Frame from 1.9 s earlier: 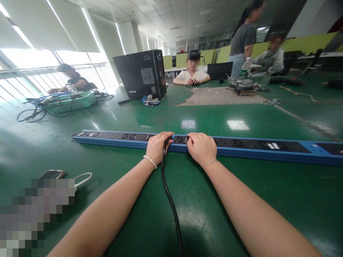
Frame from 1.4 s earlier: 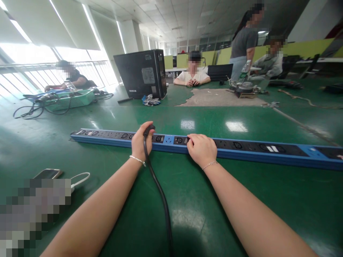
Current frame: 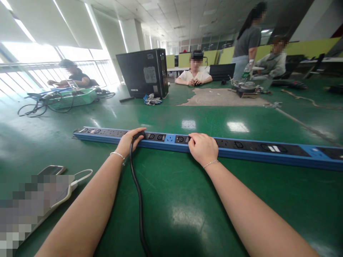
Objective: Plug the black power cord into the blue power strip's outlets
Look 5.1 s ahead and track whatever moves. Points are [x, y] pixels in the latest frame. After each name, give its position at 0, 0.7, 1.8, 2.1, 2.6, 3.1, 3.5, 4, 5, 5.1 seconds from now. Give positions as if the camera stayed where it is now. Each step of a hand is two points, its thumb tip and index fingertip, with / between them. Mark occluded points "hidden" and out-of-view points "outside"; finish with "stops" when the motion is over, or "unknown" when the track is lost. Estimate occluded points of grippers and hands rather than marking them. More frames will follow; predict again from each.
black power cord with plug: [138, 188] [140, 194] [144, 198] [145, 199] [144, 198] [144, 197] [140, 190] [165, 194] stops
left hand: [143, 136]/[145, 129] [143, 137]/[147, 130] [143, 137]/[145, 128] [144, 139]/[145, 129] [143, 137]/[145, 129] [143, 137]/[144, 129] [137, 130]/[136, 122] [167, 137]/[169, 128] [167, 138]/[170, 130] [168, 138]/[170, 130]

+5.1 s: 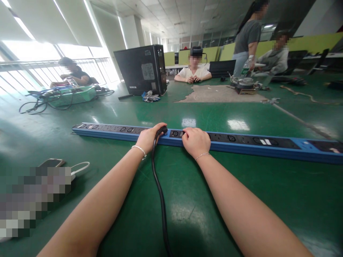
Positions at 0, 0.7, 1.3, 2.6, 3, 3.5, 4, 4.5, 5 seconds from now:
black power cord with plug: [160, 188] [160, 189] [159, 186] [220, 183] [212, 185] [207, 186] [201, 190] [196, 193] [196, 189]
left hand: [162, 133]/[165, 125] [165, 135]/[168, 127] [166, 141]/[162, 124] [171, 141]/[166, 128] stops
right hand: [186, 133]/[183, 132] [186, 133]/[183, 132] [172, 136]/[170, 128] [199, 127]/[195, 128] [197, 128]/[194, 129] [195, 127]/[194, 126] [193, 130]/[192, 127] [194, 134]/[193, 129] [193, 134]/[195, 128]

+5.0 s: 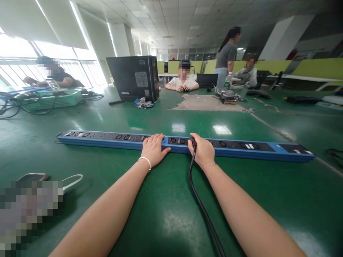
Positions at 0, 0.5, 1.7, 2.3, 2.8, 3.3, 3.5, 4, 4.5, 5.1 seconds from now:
black power cord with plug: [196, 194] [195, 193] [259, 191] [251, 192] [248, 199] [246, 200] [251, 199] [268, 201] [285, 203] [285, 203]
right hand: [190, 141]/[191, 135] [189, 140]/[192, 138] [245, 137]/[244, 136] [235, 140]/[233, 139] [232, 144]/[232, 139] [232, 144]/[233, 140] [240, 140]/[240, 137] unknown

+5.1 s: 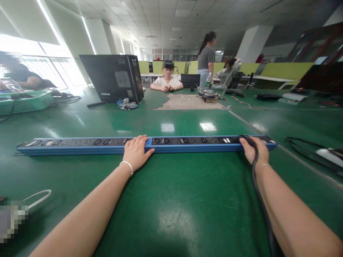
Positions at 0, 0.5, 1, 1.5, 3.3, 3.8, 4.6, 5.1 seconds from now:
black power cord with plug: [257, 187] [256, 185] [278, 186] [270, 183] [268, 186] [266, 184] stops
right hand: [241, 140]/[243, 139] [243, 139]/[246, 138] [265, 137]/[267, 137] [255, 137]/[256, 137] [251, 139]/[252, 138] unknown

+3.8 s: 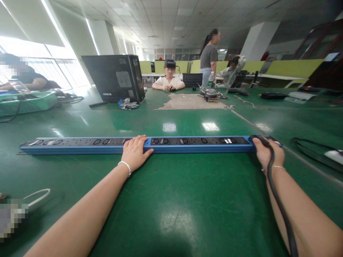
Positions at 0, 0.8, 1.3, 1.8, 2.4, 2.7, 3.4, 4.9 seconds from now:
black power cord with plug: [269, 188] [265, 186] [267, 185] [266, 186] [262, 189] [261, 185] [236, 186] [233, 197]

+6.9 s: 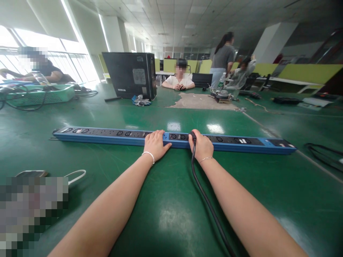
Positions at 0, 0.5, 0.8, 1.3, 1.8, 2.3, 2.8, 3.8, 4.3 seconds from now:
black power cord with plug: [203, 191] [202, 193] [201, 192] [201, 189] [207, 191] [189, 186] [178, 188] [177, 194] [174, 191]
left hand: [170, 143]/[164, 132] [169, 143]/[163, 132] [167, 143]/[159, 130] [168, 143]/[159, 131] [169, 143]/[160, 131] [168, 143]/[160, 131] [163, 137]/[160, 131] [166, 142]/[169, 130] [165, 136]/[169, 130]
right hand: [191, 136]/[192, 132] [190, 138]/[192, 133] [190, 138]/[191, 133] [191, 136]/[193, 133] [191, 137]/[193, 133] [170, 130]/[172, 126] [164, 133]/[167, 129] [168, 140]/[167, 131] [176, 147]/[172, 136]

